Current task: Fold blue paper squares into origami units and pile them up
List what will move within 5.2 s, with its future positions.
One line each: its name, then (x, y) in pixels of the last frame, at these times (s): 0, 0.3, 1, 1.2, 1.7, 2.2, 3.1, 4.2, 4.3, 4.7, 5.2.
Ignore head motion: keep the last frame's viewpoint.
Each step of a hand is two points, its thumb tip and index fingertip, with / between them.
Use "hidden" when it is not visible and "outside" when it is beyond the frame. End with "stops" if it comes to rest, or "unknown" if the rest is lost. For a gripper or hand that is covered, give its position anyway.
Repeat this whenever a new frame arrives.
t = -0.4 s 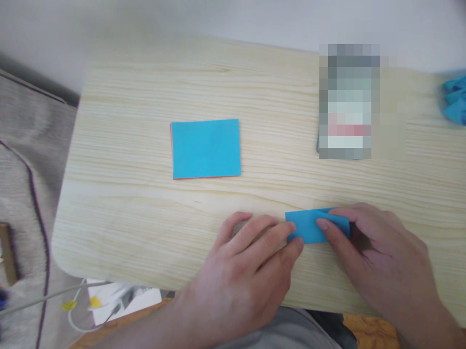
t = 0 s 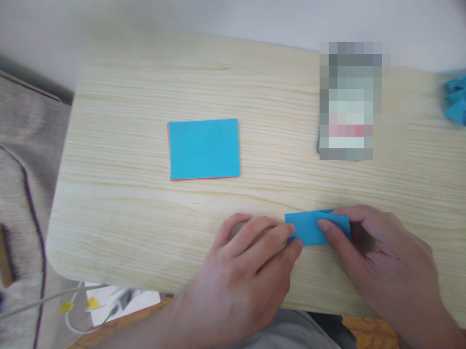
folded blue paper sheet: (317, 228) (317, 227) (313, 229) (323, 234) (318, 237) (320, 232) (330, 232) (373, 280) (381, 292) hidden hidden
left hand: (288, 264)/(309, 251) (287, 265)/(308, 250) (290, 265)/(309, 251) (293, 271)/(310, 255) (294, 284)/(312, 265) (303, 257)/(297, 247) (307, 244)/(318, 236) (341, 282)/(369, 290) (355, 301)/(390, 307) unknown
right hand: (325, 225)/(331, 220) (327, 221)/(334, 218) (338, 216)/(358, 201) (319, 241)/(355, 220) (353, 235)/(389, 206) (356, 237)/(340, 224) (342, 241)/(344, 224) (400, 285)/(394, 206) (403, 295)/(388, 245) unknown

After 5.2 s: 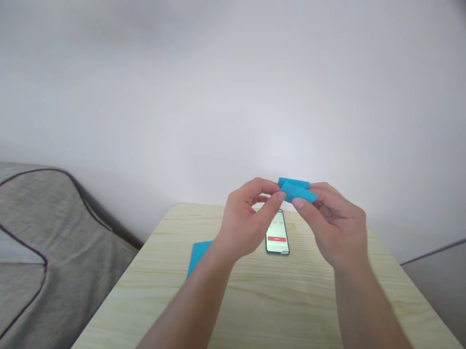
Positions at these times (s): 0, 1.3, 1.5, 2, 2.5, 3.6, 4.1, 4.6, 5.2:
folded blue paper sheet: (296, 191) (295, 210) (294, 211) (294, 211) (294, 210) (297, 207) (298, 206) (298, 206) (297, 202)
left hand: (285, 198)/(284, 196) (287, 205)/(287, 203) (286, 204)/(287, 203) (286, 206)/(288, 207) (288, 207)/(288, 204) (293, 208)/(284, 207) (294, 206)/(284, 208) (295, 208)/(287, 208) (285, 203)/(284, 203)
right hand: (297, 203)/(293, 200) (299, 208)/(291, 206) (300, 210)/(291, 209) (299, 210)/(294, 214) (300, 209)/(288, 205) (308, 204)/(298, 201) (306, 204)/(297, 201) (309, 201)/(300, 196) (308, 201)/(300, 197)

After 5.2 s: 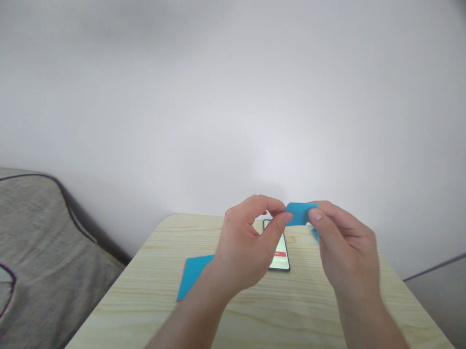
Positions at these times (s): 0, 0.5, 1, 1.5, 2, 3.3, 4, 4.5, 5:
folded blue paper sheet: (301, 214) (298, 214) (297, 214) (299, 237) (298, 252) (297, 235) (299, 223) (295, 232) (295, 226)
left hand: (288, 215)/(287, 215) (290, 212)/(283, 216) (287, 218)/(282, 228) (287, 224)/(277, 242) (293, 234)/(282, 250) (287, 235)/(285, 246) (292, 228)/(284, 235) (288, 222)/(285, 229) (288, 222)/(284, 229)
right hand: (312, 213)/(304, 208) (306, 213)/(302, 216) (317, 209)/(306, 204) (310, 223)/(305, 215) (305, 231)/(304, 232) (301, 229)/(298, 230) (310, 217)/(306, 219) (305, 220)/(299, 225) (305, 217)/(299, 223)

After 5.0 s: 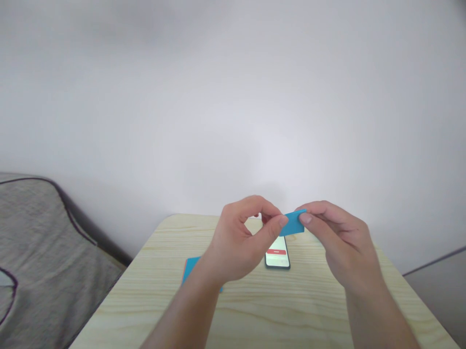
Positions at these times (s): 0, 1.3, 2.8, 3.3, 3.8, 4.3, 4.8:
folded blue paper sheet: (293, 223) (293, 229) (290, 216) (289, 213) (288, 220) (288, 285) (281, 325)
left hand: (286, 219)/(282, 226) (291, 223)/(281, 232) (279, 218)/(283, 218) (276, 220)/(280, 211) (280, 226)/(290, 208) (281, 290)/(284, 287) outside/(286, 344)
right hand: (303, 214)/(298, 220) (298, 217)/(293, 227) (290, 223)/(285, 202) (290, 223)/(289, 195) (299, 232)/(292, 231) (302, 305)/(292, 302) outside/(289, 343)

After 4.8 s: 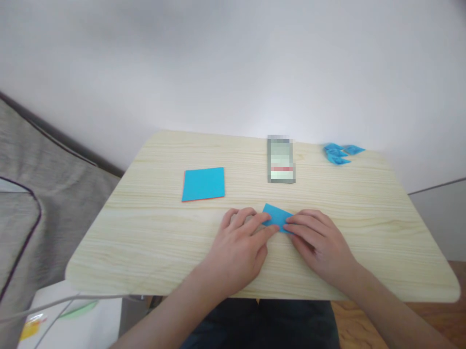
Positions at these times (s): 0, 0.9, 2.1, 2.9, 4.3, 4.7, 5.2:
left hand: (265, 239)/(280, 229) (265, 239)/(278, 232) (265, 239)/(279, 229) (265, 240)/(281, 229) (267, 243)/(281, 232) (274, 250)/(286, 236) (268, 246)/(277, 234)
right hand: (293, 236)/(283, 229) (286, 220)/(284, 220) (285, 218)/(285, 220) (285, 217)/(286, 219) (295, 221)/(295, 212) (294, 220)/(292, 218) (288, 234)/(288, 218)

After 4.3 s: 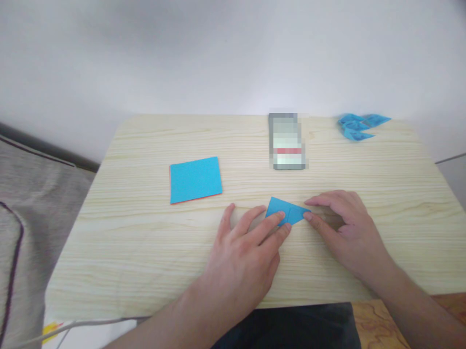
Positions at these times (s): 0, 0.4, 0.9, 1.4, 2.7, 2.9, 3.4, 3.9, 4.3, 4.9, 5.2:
folded blue paper sheet: (285, 211) (286, 219) (287, 224) (288, 226) (296, 222) (297, 222) (295, 221) (293, 220) (294, 221) stops
left hand: (279, 246)/(295, 230) (288, 254)/(301, 236) (280, 251)/(291, 235) (271, 248)/(287, 229) (290, 229)/(287, 232) (289, 226)/(287, 229) (287, 226)/(283, 228) (288, 227)/(283, 226) (287, 227)/(285, 225) (289, 229)/(289, 224) (289, 230)/(290, 225)
right hand: (309, 215)/(309, 204) (309, 215)/(305, 212) (301, 231)/(301, 213) (299, 225)/(301, 212) (304, 234)/(298, 232) (306, 235)/(299, 233) (300, 232)/(299, 233) (299, 233)/(298, 229) (303, 236)/(293, 222) (308, 235)/(294, 222) (308, 235)/(293, 223)

